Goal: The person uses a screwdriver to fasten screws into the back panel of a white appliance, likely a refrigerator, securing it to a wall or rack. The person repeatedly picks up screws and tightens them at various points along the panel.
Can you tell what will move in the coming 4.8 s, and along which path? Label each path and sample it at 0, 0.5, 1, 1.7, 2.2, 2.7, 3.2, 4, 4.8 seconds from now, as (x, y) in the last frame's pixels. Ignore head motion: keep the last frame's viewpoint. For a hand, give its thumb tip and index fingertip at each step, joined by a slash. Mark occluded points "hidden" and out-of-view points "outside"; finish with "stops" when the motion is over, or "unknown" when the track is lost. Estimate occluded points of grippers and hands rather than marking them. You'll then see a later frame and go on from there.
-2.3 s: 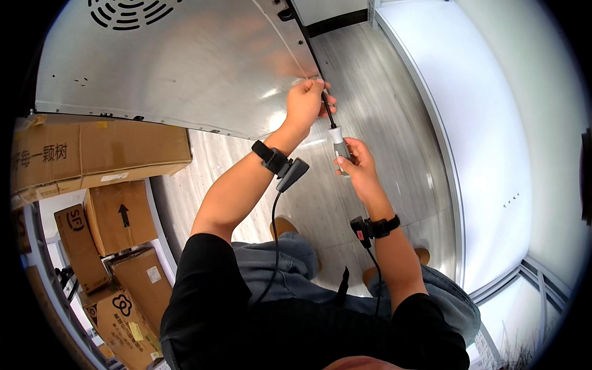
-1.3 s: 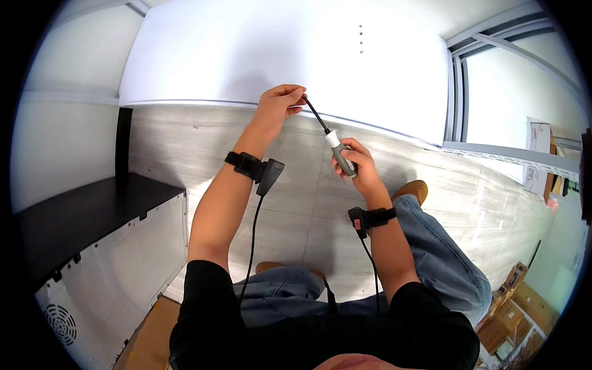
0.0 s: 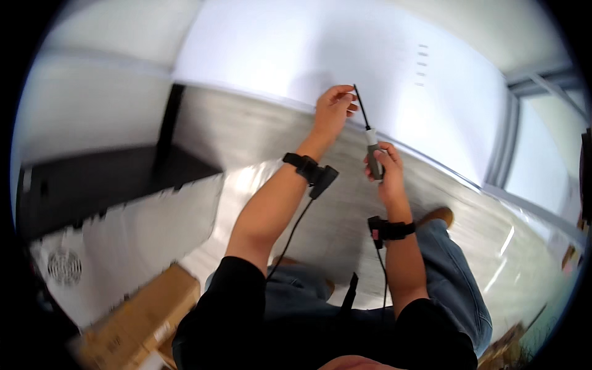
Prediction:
gray-handled screwdriver: (371, 136) (261, 178) (243, 184) stops
left hand: (345, 95)/(349, 91) (231, 162)/(235, 156) (211, 171)/(214, 164) (209, 173)/(211, 166) (214, 165)/(213, 167) (210, 168)/(210, 167) (213, 167)/(211, 167) (212, 168)/(210, 167) (205, 169)/(210, 168)
right hand: (376, 152)/(371, 147) (273, 186)/(274, 180) (251, 191)/(253, 188) (253, 185)/(252, 190) (255, 196)/(257, 188) (250, 194)/(252, 192) (248, 201)/(251, 195) (258, 203)/(254, 190) (260, 203)/(257, 186)

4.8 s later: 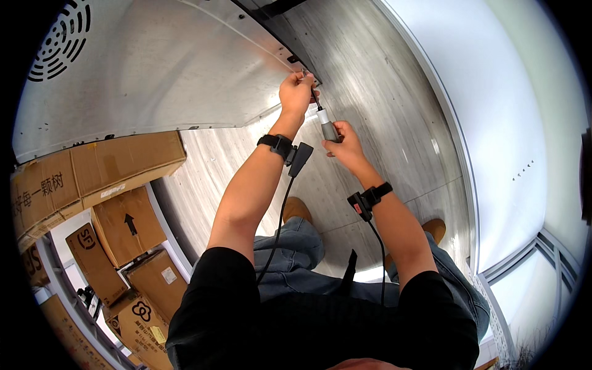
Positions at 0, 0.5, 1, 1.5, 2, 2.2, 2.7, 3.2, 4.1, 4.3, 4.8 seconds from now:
gray-handled screwdriver: (323, 117) (325, 119) (416, 146) (469, 192) (470, 185) (469, 184) (409, 128) (313, 119) stops
small metal screw: (304, 72) (361, 82) (433, 103) (516, 166) (515, 164) (513, 161) (516, 169) stops
left hand: (309, 74)/(311, 77) (306, 72)/(311, 74) (417, 91)/(421, 93) (496, 147)/(493, 144) (494, 146)/(496, 145) (491, 143)/(494, 140) (405, 75)/(412, 80) (286, 86)/(293, 82) (286, 87)/(287, 86) (288, 87)/(288, 86) (299, 87)/(289, 88)
right hand: (323, 143)/(330, 127) (326, 143)/(335, 129) (410, 168)/(412, 158) (452, 208)/(456, 196) (455, 199)/(459, 189) (454, 197)/(458, 189) (400, 153)/(402, 144) (320, 137)/(322, 134) (316, 133)/(315, 136) (318, 136)/(317, 137) (313, 138)/(324, 129)

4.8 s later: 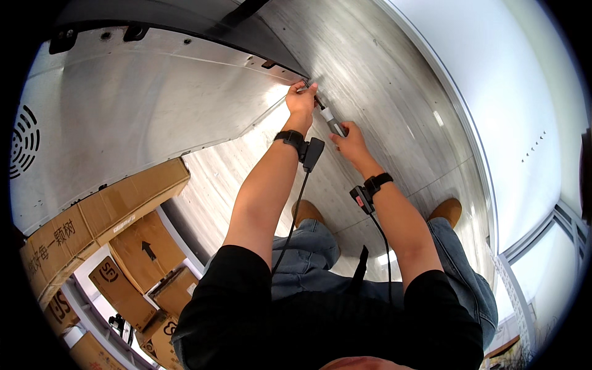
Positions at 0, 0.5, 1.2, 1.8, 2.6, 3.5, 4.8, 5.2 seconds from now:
right hand: (331, 134)/(340, 125) (334, 130)/(334, 127) (334, 129)/(333, 129) (332, 136)/(340, 123) (338, 140)/(342, 122) stops

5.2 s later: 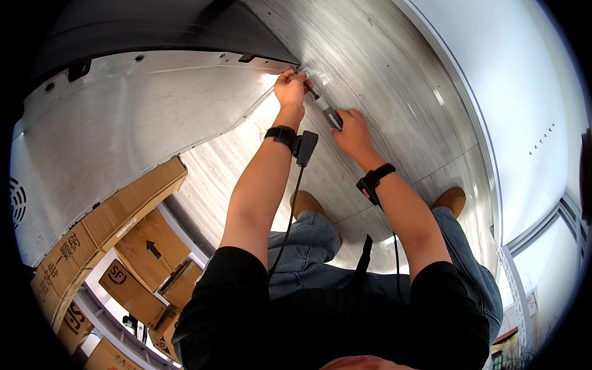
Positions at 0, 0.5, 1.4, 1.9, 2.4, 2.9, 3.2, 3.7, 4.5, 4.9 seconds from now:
gray-handled screwdriver: (321, 103) (321, 102) (321, 103) (320, 104) (319, 106) (317, 106) (314, 110) (315, 111) (457, 149) (489, 180)
small metal screw: (295, 70) (295, 70) (295, 71) (296, 71) (297, 72) (295, 72) (295, 72) (296, 73) (479, 128) (536, 167)
left hand: (301, 73)/(295, 71) (303, 73)/(294, 72) (305, 76)/(296, 72) (306, 77)/(295, 73) (297, 75)/(295, 71) (293, 69)/(298, 70) (293, 69)/(298, 69) (294, 69)/(299, 71) (453, 78)/(454, 84) (509, 134)/(510, 136)
right hand: (335, 130)/(337, 112) (333, 129)/(338, 110) (330, 125)/(337, 108) (328, 126)/(332, 108) (327, 126)/(329, 109) (324, 131)/(328, 113) (318, 135)/(323, 120) (319, 135)/(324, 120) (446, 171)/(453, 155) (474, 195)/(483, 183)

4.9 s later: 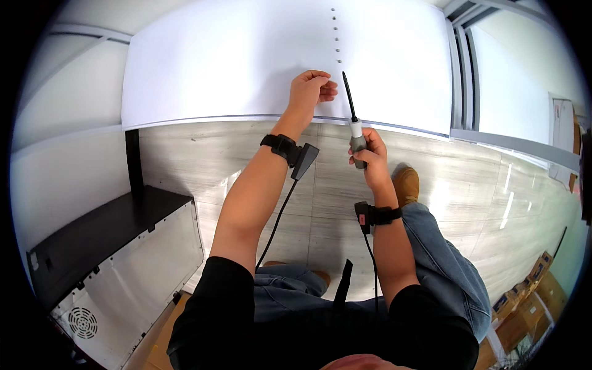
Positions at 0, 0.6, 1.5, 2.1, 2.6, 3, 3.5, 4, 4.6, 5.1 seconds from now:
gray-handled screwdriver: (356, 127) (361, 129) (220, 168) (150, 320) (137, 355) (127, 359) (126, 357) (127, 358) (127, 359) (130, 356)
small metal screw: (330, 77) (349, 60) (417, 185) stops
left hand: (324, 77)/(329, 77) (335, 73)/(336, 71) (185, 166)/(194, 155) (120, 314)/(115, 300) (110, 337)/(105, 327) (100, 339)/(94, 328) (98, 336)/(92, 326) (98, 337)/(92, 328) (100, 344)/(101, 336) (103, 341)/(102, 335)
right hand: (357, 153)/(355, 135) (359, 151)/(360, 136) (243, 192)/(235, 175) (176, 340)/(159, 316) outside/(143, 360) outside/(136, 365) outside/(134, 363) outside/(136, 364) outside/(133, 365) outside/(136, 354)

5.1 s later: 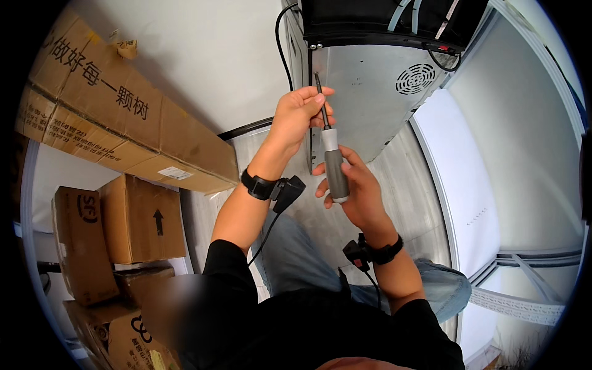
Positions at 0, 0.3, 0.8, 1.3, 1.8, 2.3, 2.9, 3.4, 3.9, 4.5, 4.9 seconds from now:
gray-handled screwdriver: (329, 139) (327, 141) (326, 140) (330, 141) (329, 142) (328, 142) (382, 168) (466, 198) (462, 205) (476, 211) (475, 204)
small metal screw: (315, 73) (316, 73) (316, 73) (317, 74) (319, 74) (319, 73) (349, 105) (447, 166) (458, 179) (468, 169) (472, 179)
left hand: (324, 93)/(332, 94) (326, 94)/(326, 95) (321, 92)/(331, 91) (327, 93)/(333, 91) (329, 96)/(332, 93) (316, 77)/(331, 85) (347, 100)/(356, 97) (448, 162)/(449, 165) (459, 177)/(456, 179) (468, 169)/(466, 170) (469, 178)/(470, 177)
right hand: (341, 165)/(333, 148) (320, 171)/(334, 147) (335, 164)/(322, 150) (345, 162)/(322, 151) (325, 171)/(326, 153) (330, 173)/(329, 154) (396, 191)/(384, 177) (474, 207)/(468, 206) (468, 211)/(461, 212) (480, 216)/(474, 216) (478, 210)/(473, 210)

